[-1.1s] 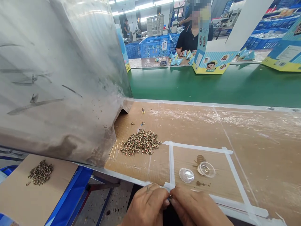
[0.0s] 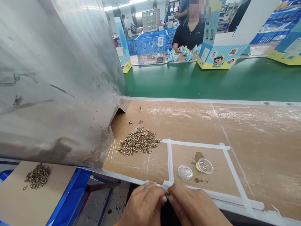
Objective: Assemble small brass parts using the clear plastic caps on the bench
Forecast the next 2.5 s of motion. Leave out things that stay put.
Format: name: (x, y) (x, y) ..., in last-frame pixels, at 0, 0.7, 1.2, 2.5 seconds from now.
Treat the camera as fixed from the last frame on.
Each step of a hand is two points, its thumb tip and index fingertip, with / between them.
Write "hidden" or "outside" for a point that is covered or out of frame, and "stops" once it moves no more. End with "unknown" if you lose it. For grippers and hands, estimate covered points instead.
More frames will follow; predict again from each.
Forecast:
small brass and blue part: (167, 195) (170, 195) (174, 200) (177, 200)
left hand: (161, 200)/(167, 203) (164, 195)/(166, 203) (169, 196)/(167, 220) (173, 202)/(170, 217)
right hand: (170, 196)/(168, 205) (184, 198)/(174, 193) (180, 201)/(173, 205) (185, 202)/(186, 223)

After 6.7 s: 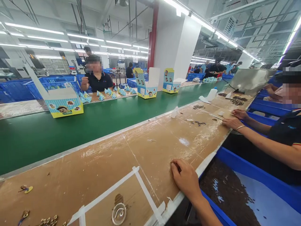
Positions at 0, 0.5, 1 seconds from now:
right hand: (171, 161)/(172, 164) (138, 220)/(134, 207) (125, 224)/outside

